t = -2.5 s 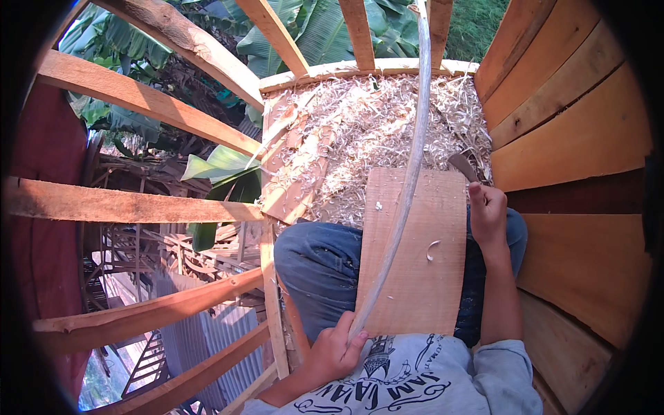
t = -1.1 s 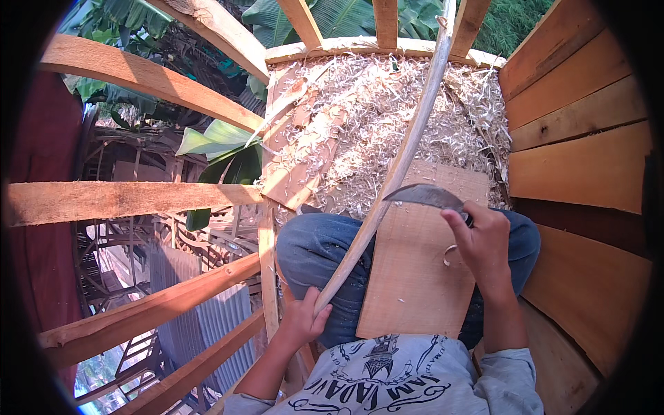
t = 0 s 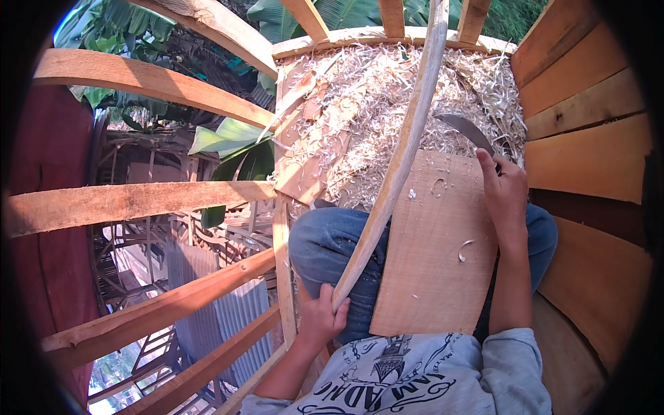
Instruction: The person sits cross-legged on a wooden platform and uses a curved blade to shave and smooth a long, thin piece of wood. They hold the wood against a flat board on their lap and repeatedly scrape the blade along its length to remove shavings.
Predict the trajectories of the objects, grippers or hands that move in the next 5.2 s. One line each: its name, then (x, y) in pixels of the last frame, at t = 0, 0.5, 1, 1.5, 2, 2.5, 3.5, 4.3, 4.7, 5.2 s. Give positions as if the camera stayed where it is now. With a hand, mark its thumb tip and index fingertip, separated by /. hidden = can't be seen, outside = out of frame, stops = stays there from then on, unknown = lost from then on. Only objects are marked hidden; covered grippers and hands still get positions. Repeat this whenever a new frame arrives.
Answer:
long thin wooden stick: (405, 156) (399, 159) (417, 147) (402, 148) (412, 146) (408, 145) (407, 149) (395, 158) (393, 152) (397, 157)
curved knife: (473, 134) (408, 204) (509, 110) (410, 181) (446, 177) (420, 173) (454, 117) (407, 206) (424, 153) (397, 226)
left hand: (346, 300)/(335, 296) (351, 298)/(337, 297) (357, 296)/(337, 295) stops
right hand: (470, 157)/(483, 178) (415, 213)/(450, 215) (511, 128)/(513, 154) (419, 190)/(451, 192) (449, 191)/(469, 209) (429, 182)/(466, 184) (456, 126)/(486, 146) (409, 216)/(455, 205) (428, 163)/(472, 170) (403, 239)/(444, 235)

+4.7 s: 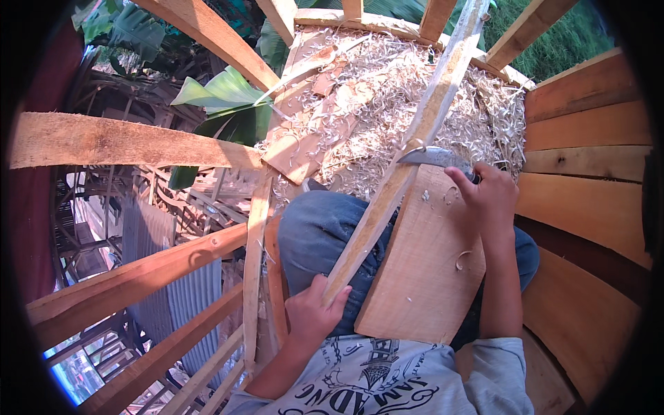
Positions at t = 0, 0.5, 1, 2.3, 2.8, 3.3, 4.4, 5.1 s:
long thin wooden stick: (413, 148) (411, 155) (418, 159) (397, 154) (381, 160) (354, 215) (329, 247) (329, 247)
curved knife: (441, 158) (400, 224) (503, 110) (490, 146) (488, 149) (492, 140) (484, 146) (507, 136)
left hand: (349, 288)/(327, 293) (346, 291)/(324, 295) (350, 292)/(325, 298) (331, 286)/(319, 283) (322, 274)/(324, 286) (335, 281)/(318, 282) outside unknown
right hand: (446, 169)/(480, 186) (407, 240)/(443, 242) (504, 122)/(521, 157) (495, 164)/(497, 191) (495, 167)/(495, 189) (499, 158)/(503, 184) (490, 166)/(487, 180) (504, 159)/(497, 177)

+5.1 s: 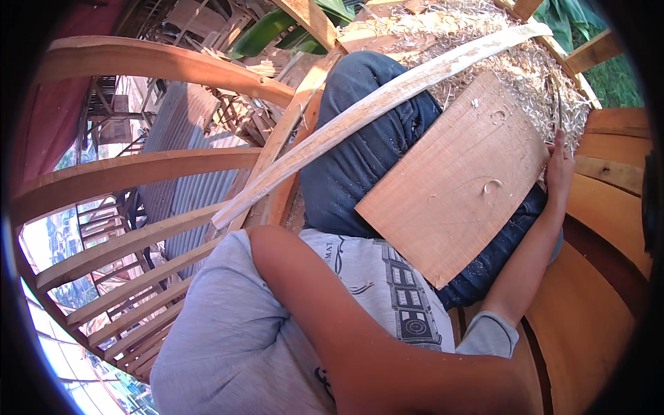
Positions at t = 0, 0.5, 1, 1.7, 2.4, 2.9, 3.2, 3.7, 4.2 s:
long thin wooden stick: (365, 112) (365, 112) (365, 112) (365, 112) (365, 112) (365, 112) (365, 112) (365, 112) (411, 82)
curved knife: (559, 109) (552, 103) (553, 107) (546, 101) (548, 102) (555, 108) (553, 106) (553, 112) (553, 115)

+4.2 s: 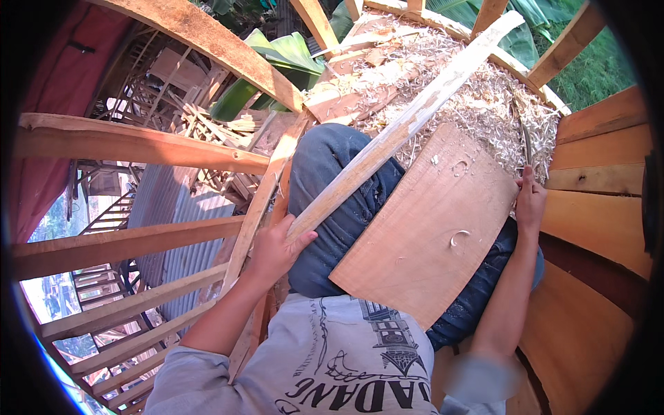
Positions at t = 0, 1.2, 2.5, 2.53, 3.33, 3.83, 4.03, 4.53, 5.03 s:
long thin wooden stick: (382, 148) (422, 165) (406, 181) (406, 180) (399, 186) (390, 190) (397, 184) (398, 189) (405, 190)
curved knife: (527, 147) (497, 126) (446, 154) (446, 152) (443, 161) (448, 153) (441, 163) (442, 172) (442, 174)
left hand: (315, 236)/(296, 233) (309, 238)/(303, 228) stops
right hand: (526, 168)/(515, 188) (500, 149)/(504, 175) (448, 169)/(473, 185) (449, 166)/(475, 183) (444, 179)/(471, 194) (453, 169)/(476, 185) (443, 183)/(463, 199) (448, 187)/(470, 198) (442, 192)/(464, 204)

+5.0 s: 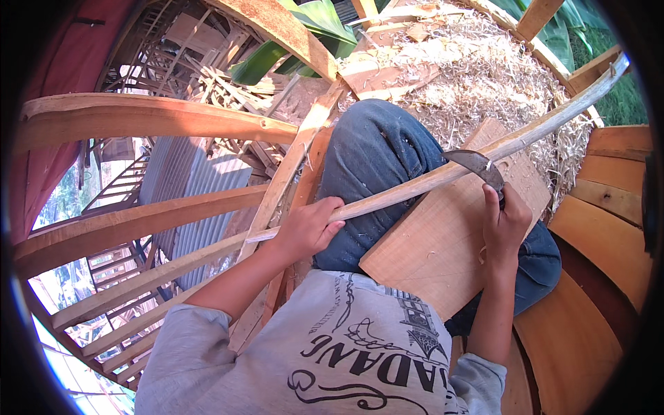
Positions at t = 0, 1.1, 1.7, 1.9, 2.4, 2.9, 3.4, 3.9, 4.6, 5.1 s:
curved knife: (482, 167) (492, 168) (486, 166) (487, 165) (443, 189) (472, 167) (486, 157) (438, 186) (495, 161) (442, 188)
right hand: (481, 186)/(500, 201) (482, 194)/(500, 210) (471, 194)/(489, 203) (471, 190)/(489, 200) (466, 194)/(486, 204) (470, 190)/(487, 197) (477, 182)/(491, 194) (466, 188)/(486, 200) (480, 185)/(500, 197) (459, 192)/(479, 204)

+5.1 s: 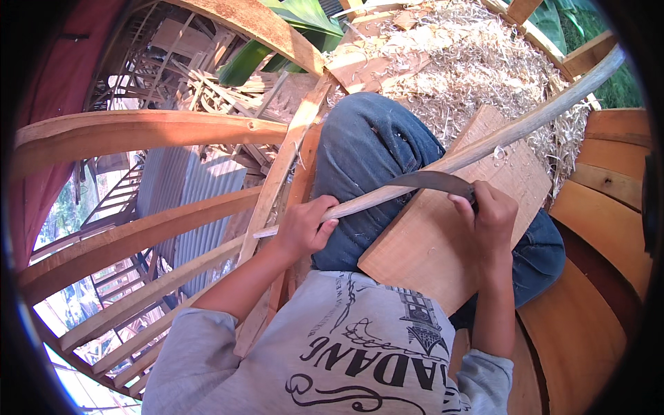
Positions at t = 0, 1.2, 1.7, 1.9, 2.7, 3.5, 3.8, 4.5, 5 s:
long thin wooden stick: (444, 166) (436, 164) (436, 163) (437, 162) (438, 161) (438, 163) (439, 162) (441, 163) (459, 175)
curved knife: (439, 182) (492, 145) (464, 163) (494, 143) (495, 137) (482, 146) (470, 152) (471, 165) (484, 195)
right hand: (457, 185)/(479, 196) (485, 176)/(486, 190) (457, 196)/(471, 216) (471, 183)/(482, 207) (468, 187)/(479, 206) (467, 188)/(477, 205) (460, 200)/(473, 211) (472, 197)/(484, 212) (476, 212)/(484, 229)

